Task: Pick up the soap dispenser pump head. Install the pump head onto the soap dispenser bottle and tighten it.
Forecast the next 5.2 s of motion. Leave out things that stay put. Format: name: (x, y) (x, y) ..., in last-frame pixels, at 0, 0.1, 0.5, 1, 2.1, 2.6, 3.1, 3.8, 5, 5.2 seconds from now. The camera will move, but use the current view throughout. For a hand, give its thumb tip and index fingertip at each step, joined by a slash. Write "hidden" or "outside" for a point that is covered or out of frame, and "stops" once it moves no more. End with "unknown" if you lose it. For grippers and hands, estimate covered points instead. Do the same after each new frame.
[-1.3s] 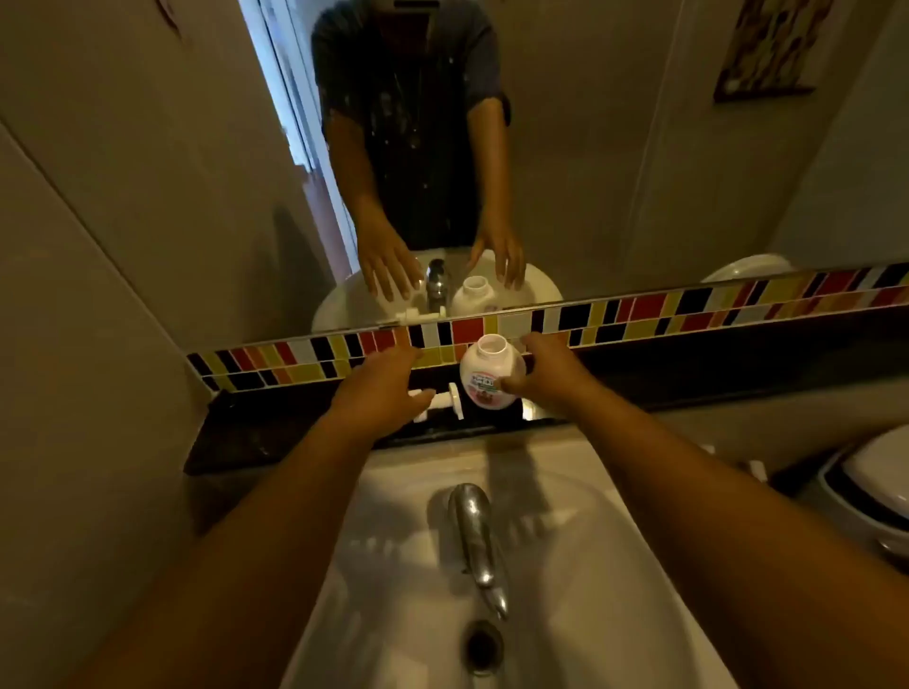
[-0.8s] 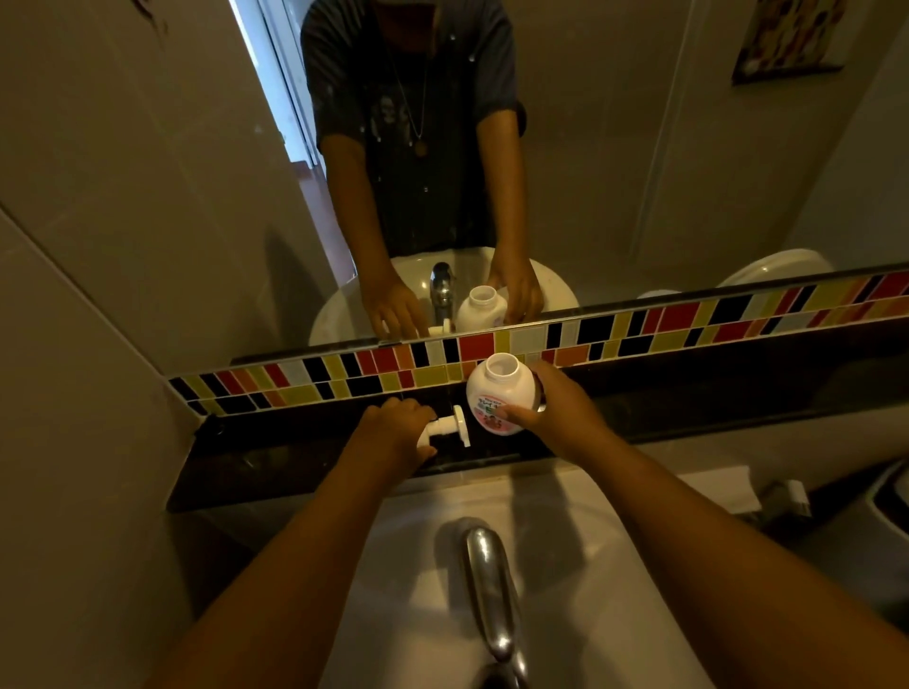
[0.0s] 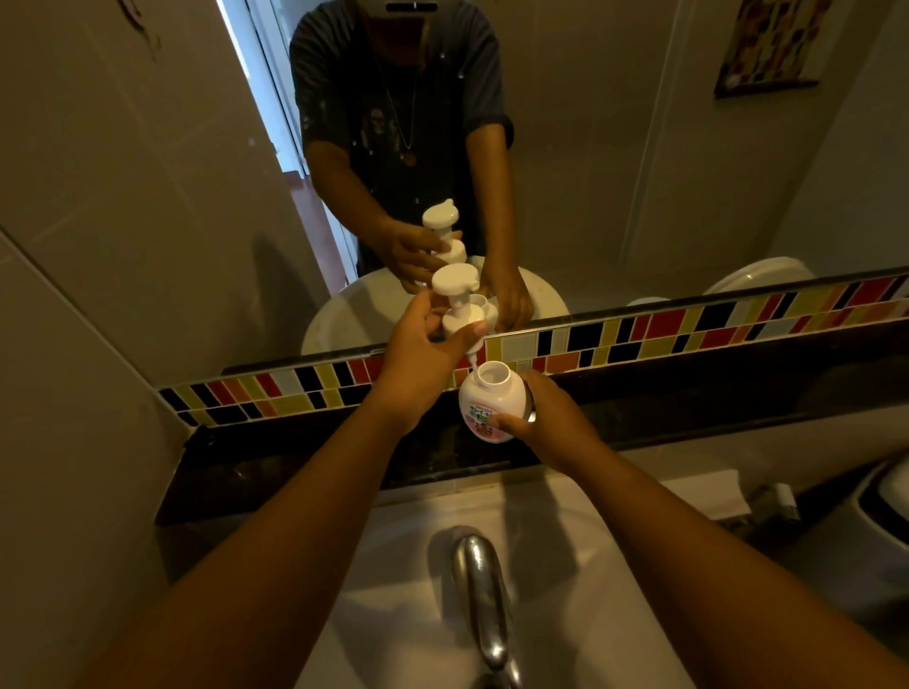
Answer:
white soap pump head: (460, 305) (458, 291) (493, 341) (490, 340) (493, 358) stops
left hand: (482, 316)/(455, 284) (480, 304)/(449, 270) (509, 366)/(484, 323) (499, 363)/(487, 330) (520, 377)/(483, 337) (524, 384)/(499, 344) (490, 394)/(485, 359) (504, 389)/(494, 343) (501, 419)/(483, 384) (498, 424)/(479, 386)
right hand: (483, 418)/(505, 380) (484, 419)/(505, 381) (484, 416)/(507, 381) (485, 418)/(508, 382) (486, 417)/(508, 381) (488, 418)/(506, 380) (485, 417)/(506, 379) (489, 417)/(505, 378) (478, 389)/(496, 362) (474, 396)/(489, 360)

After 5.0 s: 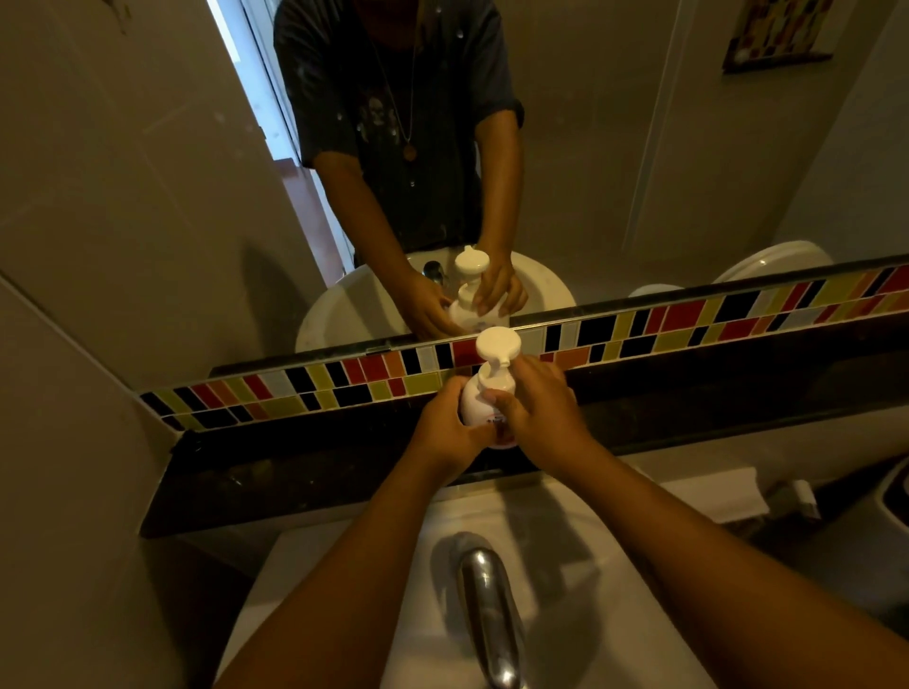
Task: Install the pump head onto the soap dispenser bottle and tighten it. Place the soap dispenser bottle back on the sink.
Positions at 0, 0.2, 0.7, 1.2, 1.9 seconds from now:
white soap pump head: (497, 361) (497, 362) (455, 368) (455, 365) (436, 366)
white soap bottle with pink label: (489, 411) (493, 412) (466, 414) (465, 415) (438, 418)
left hand: (507, 422)/(488, 384) (505, 427)/(483, 386) (476, 430)/(455, 383) (477, 430)/(455, 386) (439, 434)/(419, 382)
right hand: (483, 390)/(501, 360) (479, 399)/(494, 358) (448, 367)/(446, 326) (450, 370)/(449, 329) (434, 422)/(444, 370)

